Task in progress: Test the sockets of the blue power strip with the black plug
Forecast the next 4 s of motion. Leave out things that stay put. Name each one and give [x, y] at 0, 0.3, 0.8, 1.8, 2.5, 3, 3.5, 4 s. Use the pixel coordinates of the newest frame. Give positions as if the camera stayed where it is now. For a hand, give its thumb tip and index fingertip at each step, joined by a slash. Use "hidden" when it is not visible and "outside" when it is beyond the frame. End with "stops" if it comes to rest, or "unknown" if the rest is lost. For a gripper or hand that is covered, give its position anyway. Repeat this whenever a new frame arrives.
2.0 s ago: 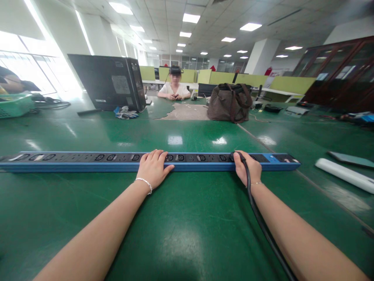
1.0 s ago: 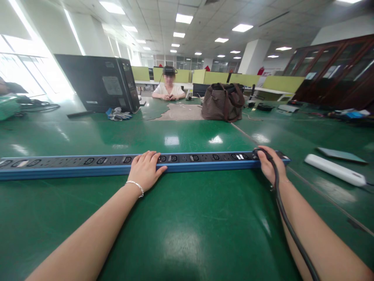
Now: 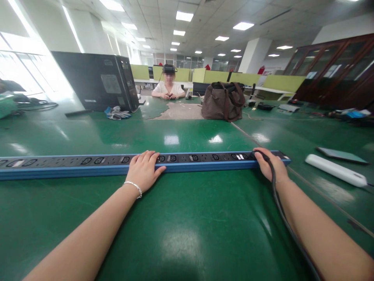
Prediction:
black plug with cable: [256, 154] [256, 153] [257, 153] [271, 150] [266, 152] [263, 154] stops
right hand: [256, 154]/[253, 151] [256, 155]/[253, 151] [256, 154]/[254, 150] [277, 150]/[271, 149] [268, 151]/[266, 149] [265, 153]/[262, 151] stops

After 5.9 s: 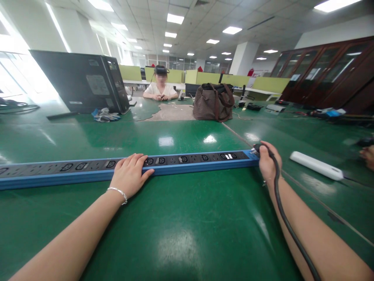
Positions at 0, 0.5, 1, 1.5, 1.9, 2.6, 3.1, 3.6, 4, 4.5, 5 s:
black plug with cable: hidden [245, 151] [243, 153] [244, 153] [243, 152] [244, 152] [245, 152] [218, 151] [217, 153] stops

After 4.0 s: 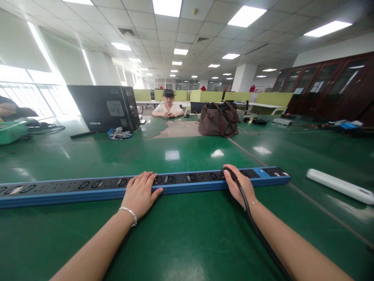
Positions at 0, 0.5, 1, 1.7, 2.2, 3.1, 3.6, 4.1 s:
black plug with cable: [225, 171] [225, 172] [224, 172] [226, 172] [226, 172] [233, 169] [213, 172] [185, 172]
right hand: [226, 172]/[224, 166] [224, 174]/[222, 169] [223, 173]/[221, 169] [224, 173]/[223, 169] [224, 173]/[224, 169] [237, 168]/[235, 166] [215, 174]/[212, 166] [183, 171]/[182, 167]

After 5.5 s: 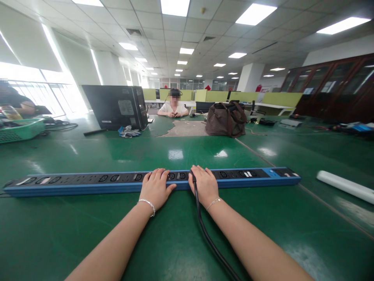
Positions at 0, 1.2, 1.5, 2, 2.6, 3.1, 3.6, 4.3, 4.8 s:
black plug with cable: [192, 175] [193, 175] [193, 175] [193, 175] [182, 181] [159, 172] [155, 173] [161, 175] [159, 176]
left hand: [173, 183]/[169, 172] [173, 183]/[168, 171] [173, 184]/[165, 168] [173, 184]/[164, 169] [175, 179]/[172, 177] [159, 174]/[157, 173] [155, 174]/[152, 174] [161, 176]/[157, 178] [162, 174]/[158, 178]
right hand: [191, 175]/[190, 169] [190, 177]/[190, 170] [190, 177]/[190, 170] [193, 173]/[192, 166] [182, 183]/[180, 171] [188, 181]/[183, 169] [192, 178]/[185, 171] [189, 179]/[183, 175] [189, 179]/[183, 175]

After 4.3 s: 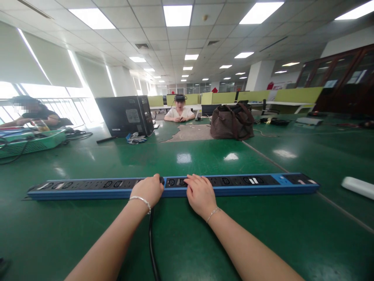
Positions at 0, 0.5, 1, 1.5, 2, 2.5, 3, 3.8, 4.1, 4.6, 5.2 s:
black plug with cable: [161, 181] [159, 182] [162, 180] [162, 182] [163, 182] [161, 181] [160, 182] [124, 170] [125, 179] stops
left hand: [160, 183]/[158, 184] [161, 180]/[159, 184] [164, 180]/[163, 179] [164, 183]/[163, 181] [167, 182]/[161, 181] [165, 180]/[160, 182] [163, 178]/[159, 183] [124, 167]/[121, 171] [125, 177]/[122, 179] [128, 178]/[123, 179] [129, 178]/[125, 178]

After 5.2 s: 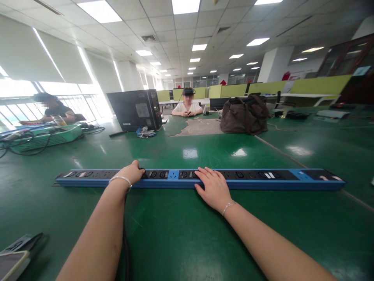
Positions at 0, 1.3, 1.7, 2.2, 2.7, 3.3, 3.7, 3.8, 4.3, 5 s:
black plug with cable: [141, 170] [144, 172] [144, 172] [144, 172] [144, 172] [137, 169] [121, 163] [115, 166] [100, 170] [91, 171]
left hand: [143, 170]/[139, 170] [146, 170]/[141, 174] [146, 170]/[142, 173] [147, 169]/[142, 173] [147, 168]/[141, 173] [138, 168]/[138, 167] [122, 160]/[118, 166] [117, 161]/[113, 167] [102, 165]/[94, 174] [93, 167]/[85, 173]

